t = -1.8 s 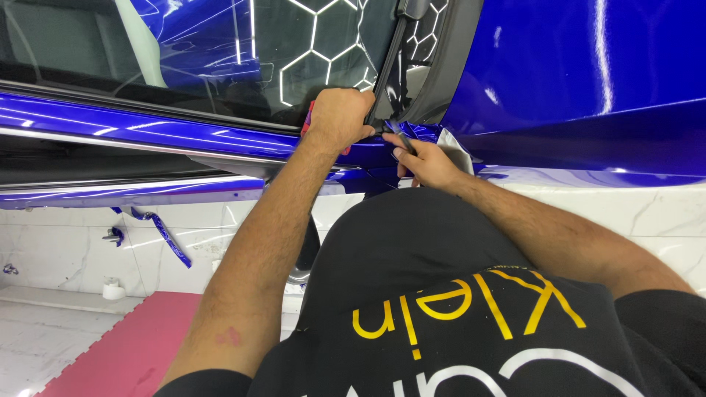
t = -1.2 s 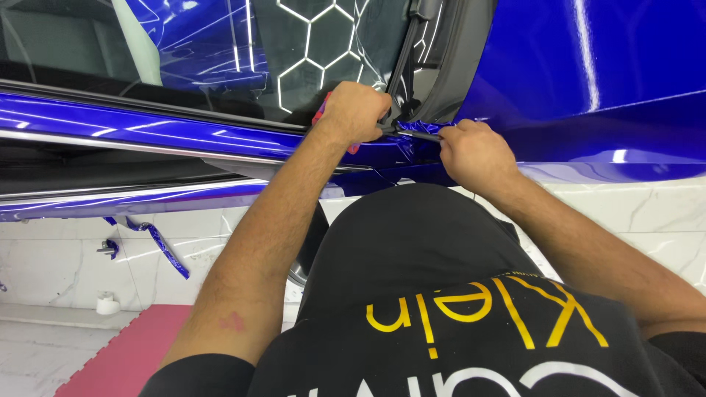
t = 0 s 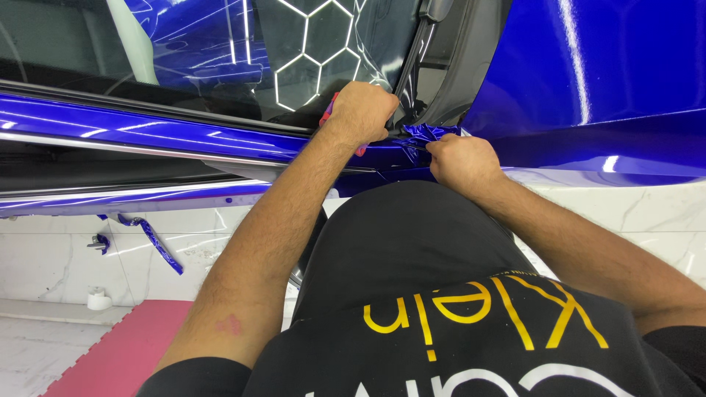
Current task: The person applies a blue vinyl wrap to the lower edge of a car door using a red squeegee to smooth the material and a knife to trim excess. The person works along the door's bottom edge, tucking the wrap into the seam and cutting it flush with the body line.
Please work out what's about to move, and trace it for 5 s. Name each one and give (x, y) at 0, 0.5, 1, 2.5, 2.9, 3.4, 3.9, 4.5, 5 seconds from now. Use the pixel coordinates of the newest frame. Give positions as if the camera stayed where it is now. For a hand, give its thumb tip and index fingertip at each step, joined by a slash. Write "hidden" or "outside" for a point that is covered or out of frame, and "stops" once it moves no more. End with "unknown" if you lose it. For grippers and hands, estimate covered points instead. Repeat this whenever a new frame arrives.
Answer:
red and purple squeegee: (331, 111) (330, 113) (329, 112) (319, 134) (319, 135) (318, 134) (316, 134) (320, 140) (354, 161)
slim black and red knife: (419, 140) (419, 140) (429, 141) (403, 119) (412, 110) (413, 137) (436, 115) (385, 128) (381, 133)
crumpled blue vinyl wrap end: (428, 132) (428, 132) (428, 132) (428, 132) (428, 132) (428, 132) (413, 130) (425, 135) (425, 135)
left hand: (382, 133)/(381, 119) (383, 134)/(382, 120) (383, 134)/(380, 121) (379, 133)/(369, 128) (380, 134)/(369, 128) (379, 132)/(370, 125) (379, 133)/(369, 126) (370, 130)/(366, 123) (371, 127)/(367, 120)
right hand: (437, 157)/(432, 150) (436, 157)/(432, 154) (449, 156)/(449, 156) (412, 135)/(414, 129) (420, 124)/(423, 118) (418, 152)/(403, 144) (420, 134)/(408, 128) (362, 161)/(368, 145) (358, 155)/(366, 145)

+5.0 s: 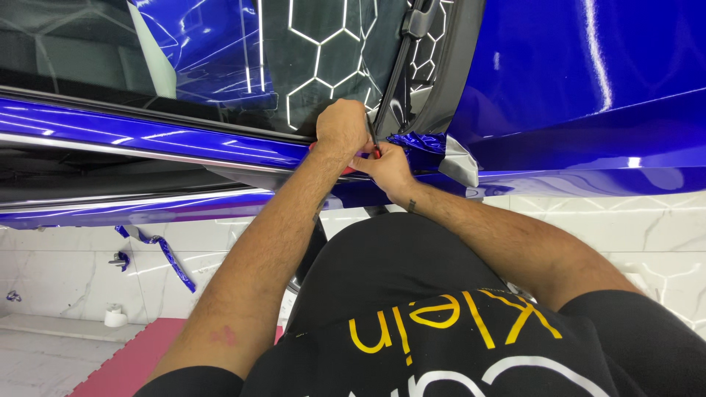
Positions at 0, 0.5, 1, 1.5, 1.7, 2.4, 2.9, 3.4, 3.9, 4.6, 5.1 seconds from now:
red and purple squeegee: (346, 167) (425, 141) (398, 144) (394, 146) (391, 150) (392, 144) (406, 143) (445, 123) (489, 161) (513, 157) (520, 159)
slim black and red knife: (373, 140) (466, 125) (424, 138) (410, 141) (404, 149) (410, 137) (433, 141) (485, 121) (535, 160) (567, 153) (573, 153)
left hand: (361, 133)/(358, 126) (372, 142)/(362, 127) (372, 137)/(359, 123) (373, 139)/(358, 122) (371, 137)/(359, 120) (368, 136)/(359, 125) (369, 136)/(360, 125) (371, 145)/(365, 140) (386, 160)/(388, 150) stops
right hand: (351, 161)/(359, 152) (436, 137)/(441, 123) (411, 150)/(412, 145) (411, 154)/(416, 149) (412, 155)/(414, 149) (408, 148)/(416, 147) (422, 151)/(428, 144) (450, 140)/(459, 135) (501, 167)/(508, 163) (533, 162)/(539, 158) (541, 166)/(547, 158)

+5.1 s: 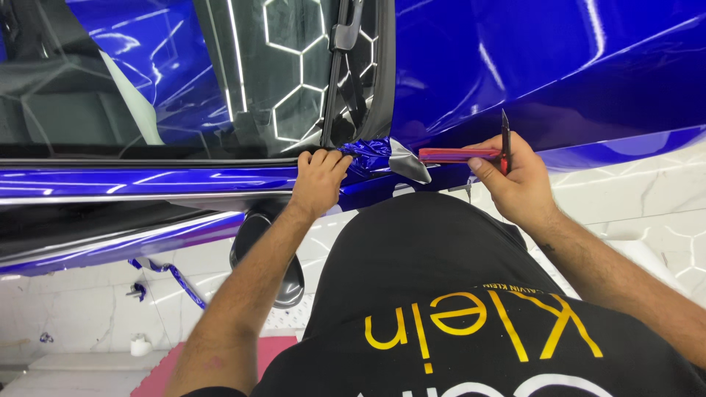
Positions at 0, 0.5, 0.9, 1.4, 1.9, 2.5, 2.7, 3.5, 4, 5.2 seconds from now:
red and purple squeegee: (459, 156) (485, 197) (508, 239) (536, 254) (541, 239) (527, 237) (529, 243) (428, 267) (327, 265) (331, 194)
slim black and red knife: (505, 143) (536, 203) (564, 260) (596, 283) (603, 263) (582, 257) (584, 266) (459, 257) (434, 233) (390, 182)
left hand: (345, 173)/(350, 160) (360, 163)/(358, 153) (362, 158)/(342, 143) (354, 143)/(359, 151) (357, 170)/(356, 162) (370, 158)/(358, 153) (373, 163)/(352, 145) (423, 280)/(431, 255) (321, 267)/(328, 256) (351, 169)/(356, 159)
right hand: (478, 160)/(483, 151) (500, 209)/(510, 201) (518, 255)/(533, 252) (546, 272)/(563, 273) (552, 254)/(567, 255) (538, 252)/(552, 252) (540, 260)/(553, 261) (441, 275)/(444, 259) (431, 243)/(430, 228) (396, 201)/(397, 183)

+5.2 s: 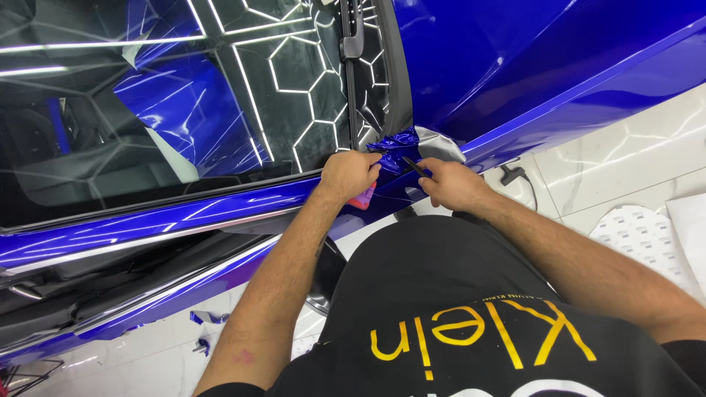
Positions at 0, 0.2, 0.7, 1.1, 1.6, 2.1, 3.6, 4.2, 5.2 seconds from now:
slim black and red knife: (416, 168) (427, 168) (445, 173) (425, 170) (398, 169) stops
right hand: (426, 184)/(423, 168) (434, 183)/(432, 167) (449, 186)/(447, 170) (430, 185)/(430, 174) (395, 183)/(397, 169) (393, 178)/(395, 164) (394, 174)/(394, 162) (394, 187)/(395, 169) (405, 186)/(398, 166)

